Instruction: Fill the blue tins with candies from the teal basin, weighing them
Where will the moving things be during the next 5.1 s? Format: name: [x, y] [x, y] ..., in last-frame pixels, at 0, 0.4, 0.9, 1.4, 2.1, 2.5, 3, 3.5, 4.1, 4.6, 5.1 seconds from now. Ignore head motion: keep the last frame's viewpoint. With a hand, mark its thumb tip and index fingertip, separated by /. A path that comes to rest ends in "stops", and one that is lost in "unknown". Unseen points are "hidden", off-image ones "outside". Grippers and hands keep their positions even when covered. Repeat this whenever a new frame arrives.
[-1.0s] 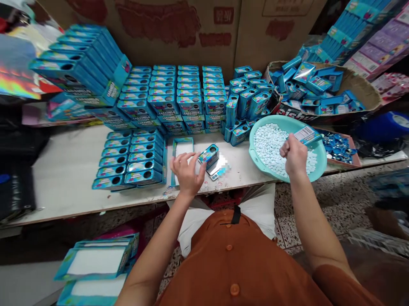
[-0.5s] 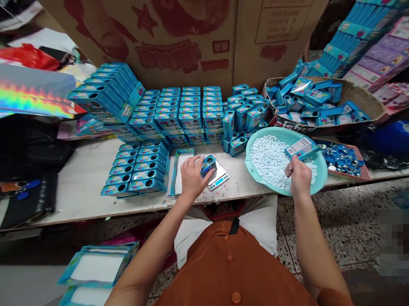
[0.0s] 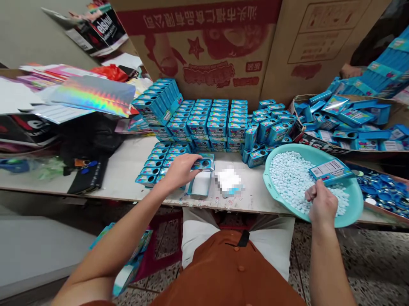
blue candy tin: [203, 165] [204, 161] [207, 155] [211, 153] [212, 153] [210, 155] stops
blue candy tin: [251, 137] [251, 137] [251, 137] [251, 137] [251, 137] [251, 137] [251, 137] [253, 133] [238, 149] [226, 171] [227, 172]
left hand: [201, 170]/[203, 161] [199, 164]/[202, 156] [201, 156]/[206, 149] [205, 154]/[211, 147] [206, 156]/[211, 149] [205, 161]/[210, 151] [210, 161]/[215, 149] [261, 137]/[246, 132] [238, 156]/[233, 145] [225, 177]/[221, 168] [200, 191]/[191, 183]

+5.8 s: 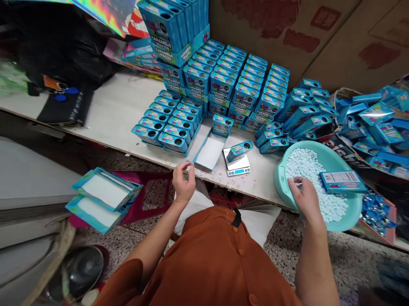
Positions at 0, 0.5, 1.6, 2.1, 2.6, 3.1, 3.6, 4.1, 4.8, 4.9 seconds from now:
handful of white candies: hidden hidden [267, 141] [257, 135] [255, 133] [257, 134] [259, 136] [261, 137] hidden hidden
left hand: [192, 169]/[190, 163] [181, 168]/[179, 163] [175, 174]/[174, 168] [163, 178]/[163, 173] [162, 179]/[162, 173] [165, 179]/[166, 174] [182, 175]/[184, 171] [175, 176]/[176, 172] [175, 172]/[176, 168] [175, 172]/[176, 168]
right hand: [292, 181]/[294, 182] [290, 178]/[296, 191] [274, 126]/[274, 133] [265, 121]/[260, 127] [262, 119]/[257, 129] [291, 126]/[285, 140] [310, 143]/[305, 154] [270, 124]/[262, 130] [289, 134]/[272, 143] [305, 146]/[288, 153]

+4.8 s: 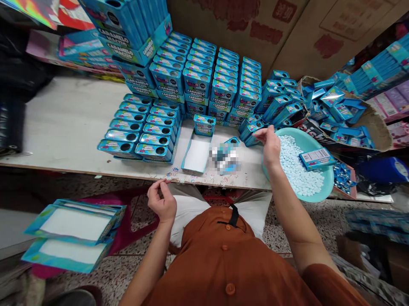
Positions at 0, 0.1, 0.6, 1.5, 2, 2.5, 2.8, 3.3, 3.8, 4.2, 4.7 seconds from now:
left hand: [164, 184]/[164, 180] [164, 184]/[164, 179] [177, 180]/[176, 176] [190, 173]/[190, 169] [211, 156]/[214, 153] [222, 150]/[223, 147] [224, 150]/[222, 141] [239, 144]/[234, 132] [242, 144]/[237, 131] [241, 146]/[238, 133] [226, 149]/[224, 138]
right hand: [272, 126]/[257, 136] [287, 134]/[273, 143] [280, 162]/[278, 163] [283, 161]/[282, 159] [287, 154]/[284, 154] [237, 138]/[234, 140] [268, 144]/[263, 137] [305, 173]/[297, 170] [296, 174]/[289, 172] [281, 173]/[278, 176] [288, 170]/[285, 172]

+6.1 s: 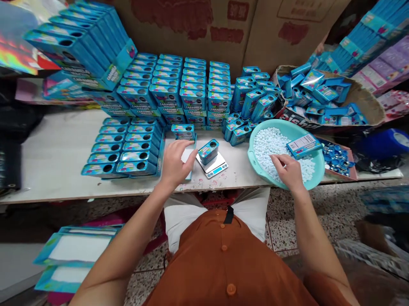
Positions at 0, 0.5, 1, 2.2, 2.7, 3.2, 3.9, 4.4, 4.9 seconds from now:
blue candy tin: [208, 152] [208, 152] [209, 153] [187, 135] [183, 136] stops
blue candy tin: [240, 135] [240, 135] [240, 135] [240, 135] [240, 135] [230, 142] [211, 154] stops
left hand: [196, 152]/[195, 144] [209, 148]/[206, 139] [212, 155]/[211, 143] [181, 140]/[193, 126] [239, 142]/[241, 131] [233, 138]/[245, 136] [211, 158]/[208, 147] [211, 160]/[201, 140] [209, 161]/[199, 142]

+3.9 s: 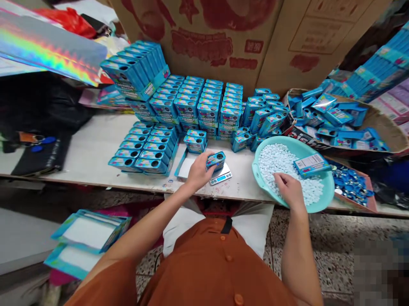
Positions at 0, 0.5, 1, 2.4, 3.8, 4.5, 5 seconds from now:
blue candy tin: [216, 162] [216, 162] [217, 162] [274, 159] [275, 157] [185, 151] [193, 149]
left hand: [215, 165]/[214, 154] [216, 167]/[209, 148] [214, 168]/[207, 150] [260, 160]/[274, 154] [266, 159]/[272, 151] [191, 157]/[183, 146] [190, 155]/[189, 143]
right hand: [275, 176]/[272, 178] [276, 175]/[272, 178] [276, 176]/[272, 179] [285, 172]/[276, 172] stops

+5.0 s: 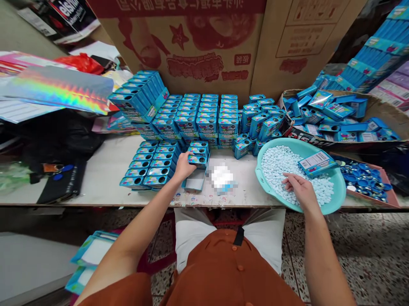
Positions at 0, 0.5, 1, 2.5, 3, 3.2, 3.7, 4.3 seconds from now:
blue candy tin: [243, 148] [243, 148] [243, 148] [218, 169] stops
left hand: [194, 167]/[193, 155] [207, 162]/[200, 147] [204, 160]/[196, 148] [218, 174]/[212, 166] [203, 185]/[193, 176] [198, 188]/[193, 182] [197, 189]/[195, 185] [221, 175]/[210, 162]

